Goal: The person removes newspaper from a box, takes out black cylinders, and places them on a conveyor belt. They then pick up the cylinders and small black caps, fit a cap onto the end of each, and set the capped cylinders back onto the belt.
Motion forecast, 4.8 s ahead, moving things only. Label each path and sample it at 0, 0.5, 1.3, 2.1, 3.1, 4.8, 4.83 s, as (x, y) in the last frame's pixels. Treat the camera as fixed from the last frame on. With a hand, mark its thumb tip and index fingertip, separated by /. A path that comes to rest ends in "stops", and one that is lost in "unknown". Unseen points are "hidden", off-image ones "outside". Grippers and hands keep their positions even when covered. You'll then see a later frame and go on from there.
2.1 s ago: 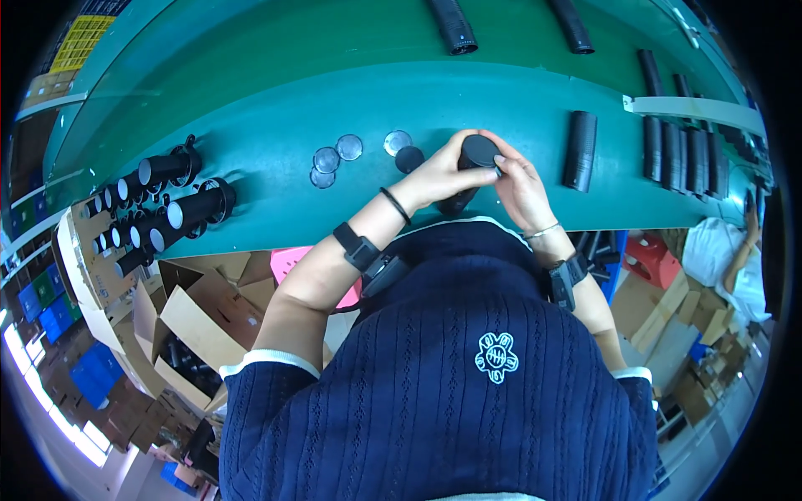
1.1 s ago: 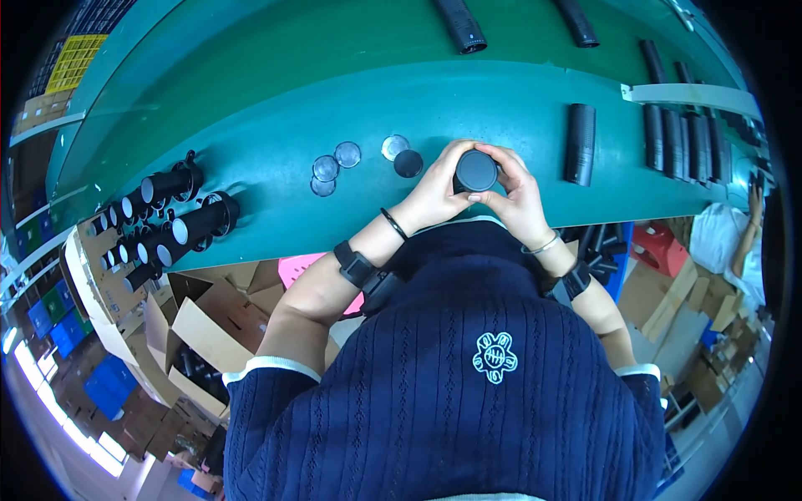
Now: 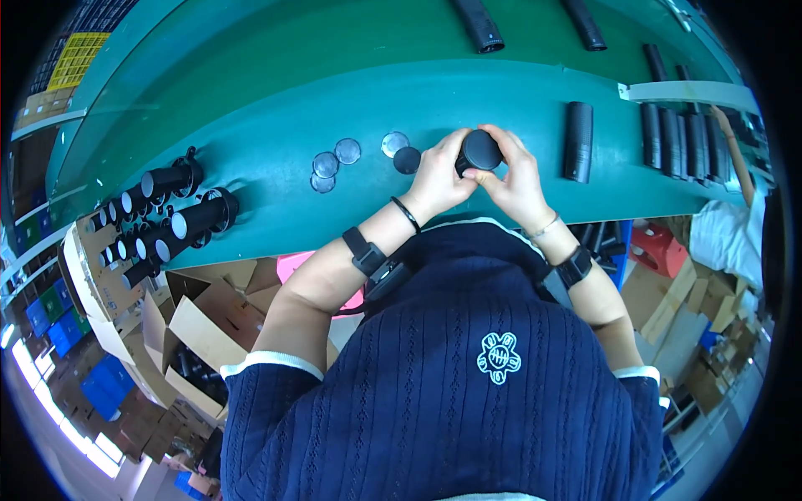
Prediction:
black cylinder: (477, 154) (478, 147) (477, 152) (442, 107) (480, 8) stops
black cylinder: (578, 142) (578, 142) (578, 142) (578, 142) (584, 142) (483, 141) (483, 140)
left hand: (481, 168)/(473, 132) (486, 155)/(480, 127) (481, 175)/(476, 130) (397, 83)/(425, 71) (403, 105)/(412, 99) (493, 171)/(474, 123) (492, 171)/(474, 122)
right hand: (472, 171)/(482, 123) (495, 142)/(480, 120) (469, 176)/(474, 127) (456, 160)/(455, 99) (565, 127)/(587, 115) (487, 164)/(485, 122) (488, 163)/(485, 120)

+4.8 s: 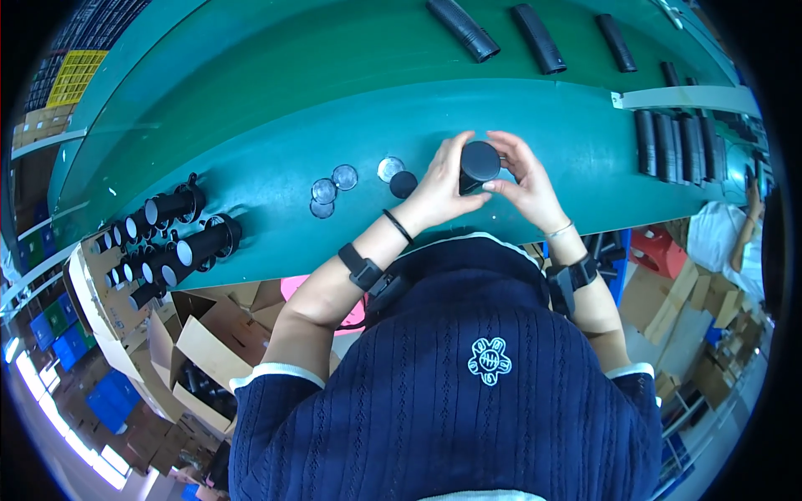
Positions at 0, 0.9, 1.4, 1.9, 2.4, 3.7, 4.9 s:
black cylinder: (476, 169) (442, 207) (433, 227) (347, 258) (316, 266) (355, 220) (350, 219)
round black cap: (480, 160) (488, 170) (463, 206) (370, 164) (284, 185) stops
round black cap: (345, 178) (345, 178) (345, 178) (345, 178) (360, 174) (395, 194) (385, 199)
left hand: (487, 193)/(469, 145) (480, 206)/(475, 168) (457, 234)/(451, 198) (387, 239)/(364, 206) (343, 230)/(338, 208) (406, 221)/(396, 171) (422, 221)/(401, 158)
right hand: (483, 187)/(480, 145) (492, 180)/(477, 159) (473, 217)/(454, 195) (385, 154)/(372, 149) (366, 155)/(366, 152) (424, 206)/(396, 165) (418, 206)/(390, 176)

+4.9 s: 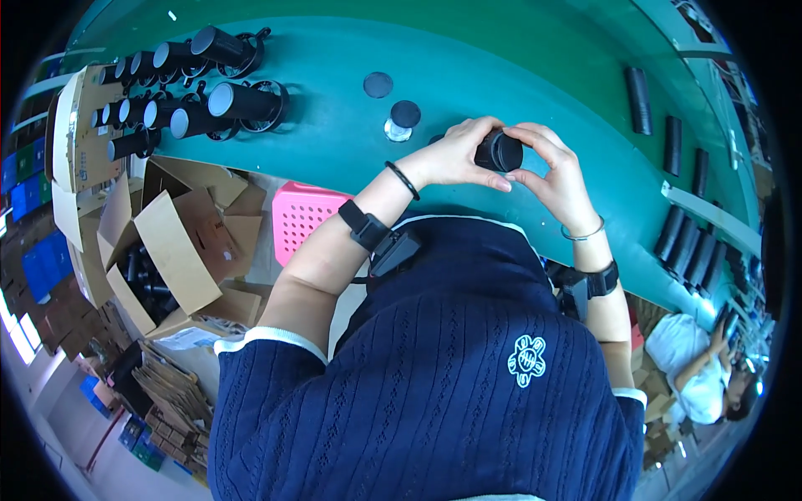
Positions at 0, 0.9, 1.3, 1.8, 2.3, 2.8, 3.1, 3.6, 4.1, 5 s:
black cylinder: (482, 149) (489, 148) (481, 145) (476, 142) (476, 143) (474, 143) (473, 142) (471, 141) (470, 142) (451, 141)
round black cap: (509, 152) (519, 192) (514, 141) (512, 144) (510, 147) (507, 144) (507, 143) (504, 143) (502, 142) (535, 145)
left hand: (503, 192)/(505, 127) (495, 175)/(508, 131) (501, 179)/(504, 123) (513, 169)/(506, 125) (510, 168)/(502, 128) (509, 165)/(502, 127) (509, 165)/(502, 128) (505, 164)/(499, 129) (504, 163)/(497, 129) (475, 164)/(463, 117)
right hand: (512, 176)/(510, 135) (521, 210)/(503, 165) (517, 166)/(515, 122) (511, 169)/(509, 130) (508, 169)/(500, 131) stops

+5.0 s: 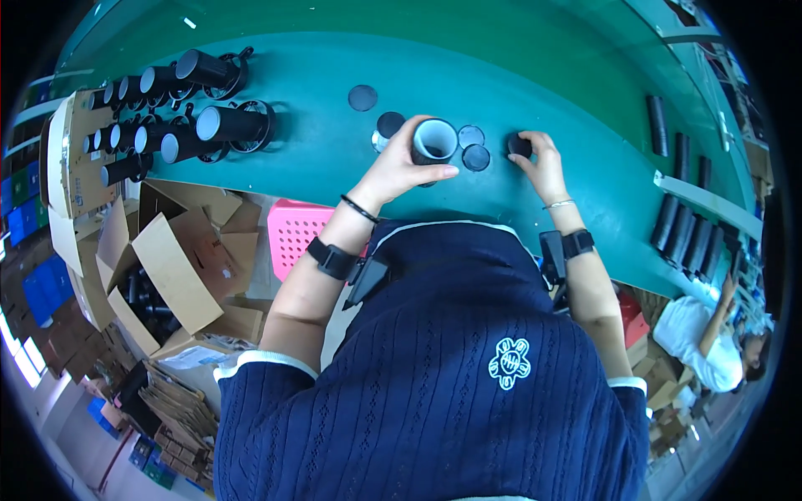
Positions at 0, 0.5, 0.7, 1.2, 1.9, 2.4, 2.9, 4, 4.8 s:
black cylinder: (431, 150) (441, 168) (452, 174) (462, 156) (459, 162) (458, 163) (468, 153) (625, 87) (635, 109)
round black cap: (476, 158) (480, 140) (486, 143) (501, 144) (483, 160) (478, 164) (476, 154) hidden hidden
left hand: (456, 171)/(442, 125) (457, 186)/(456, 136) (468, 191)/(474, 147) (476, 188)/(476, 135) (495, 186)/(484, 144) (488, 184)/(482, 144) (478, 182)/(471, 123) (456, 113)/(463, 118) (520, 257)/(516, 262)
right hand: (515, 156)/(520, 136) (490, 142)/(494, 141) (498, 139)/(484, 130) (502, 166)/(498, 120) (493, 185)/(486, 146) (486, 183)/(480, 147) (466, 161)/(455, 147) (610, 108)/(632, 108) (399, 336)/(399, 336)

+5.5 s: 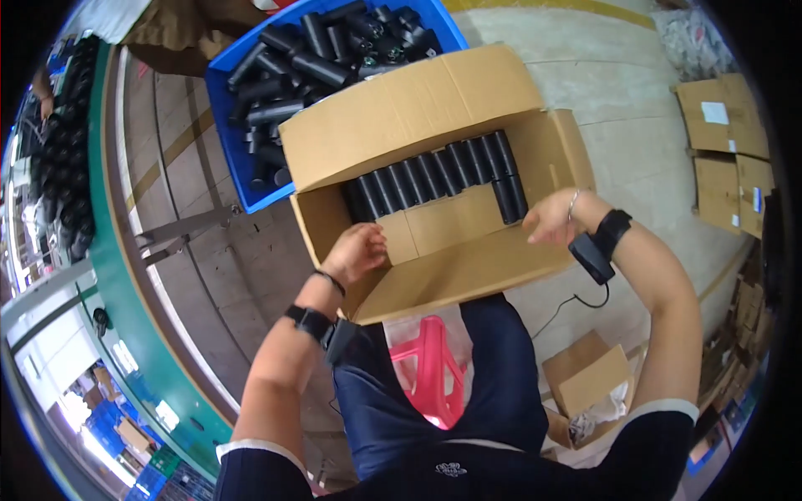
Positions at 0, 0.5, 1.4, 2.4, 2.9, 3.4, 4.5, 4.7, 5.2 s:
bunch of black cylinders: (416, 179) (416, 179) (422, 190) (418, 200) (415, 204) (408, 197) (407, 296) (257, 415) (150, 419)
left hand: (375, 226)/(382, 228) (364, 206)/(351, 212) (387, 194)/(372, 191) (378, 190)/(384, 190) (376, 203)/(389, 201) (386, 204)/(399, 202) (358, 316)/(389, 293) (225, 444)/(251, 411) (157, 440)/(157, 413)
right hand: (530, 243)/(526, 225) (487, 167)/(496, 158) (456, 171)/(466, 153) (441, 167)/(446, 166) (438, 180)/(438, 179) (433, 186)/(423, 187) (442, 263)/(430, 251) (277, 379)/(286, 349) (128, 387)/(145, 368)

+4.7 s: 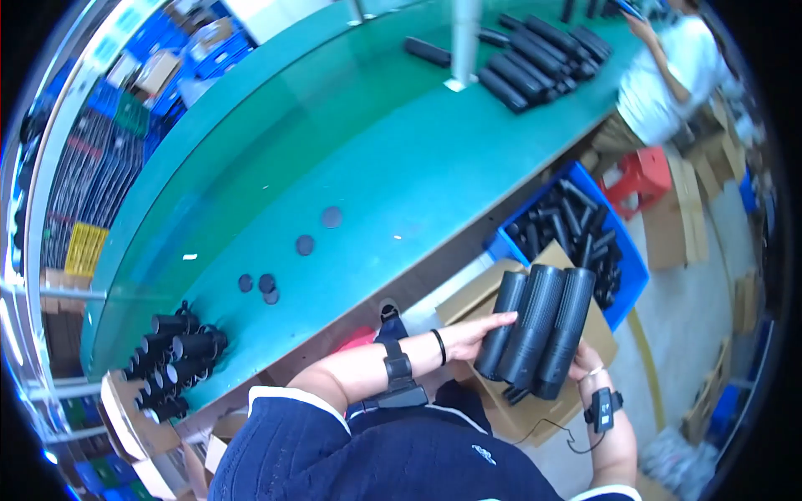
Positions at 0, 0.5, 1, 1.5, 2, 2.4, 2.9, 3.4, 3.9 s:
bunch of black cylinders: (536, 328) (385, 180) (352, 191) (360, 200) (372, 198) (398, 194) (378, 203) (337, 191) (337, 191)
black cylinder: hidden hidden (345, 207) (331, 226) (327, 220) (319, 219) (285, 249) (289, 258) (285, 263)
left hand: (515, 314)/(530, 322) (351, 182)/(380, 184) (328, 213)/(340, 207) (314, 233)/(311, 237) (315, 202)/(289, 212) (319, 207)/(307, 191) (303, 249)/(277, 236) (298, 250)/(286, 250) (294, 260)/(284, 253)
right hand: (569, 335)/(552, 327) (429, 163)/(419, 169) (398, 168)/(384, 157) (418, 164)/(409, 150) (429, 154)/(427, 134) (427, 146)/(431, 126) (391, 134)/(391, 118) (286, 242)/(282, 243) (284, 252)/(278, 251)

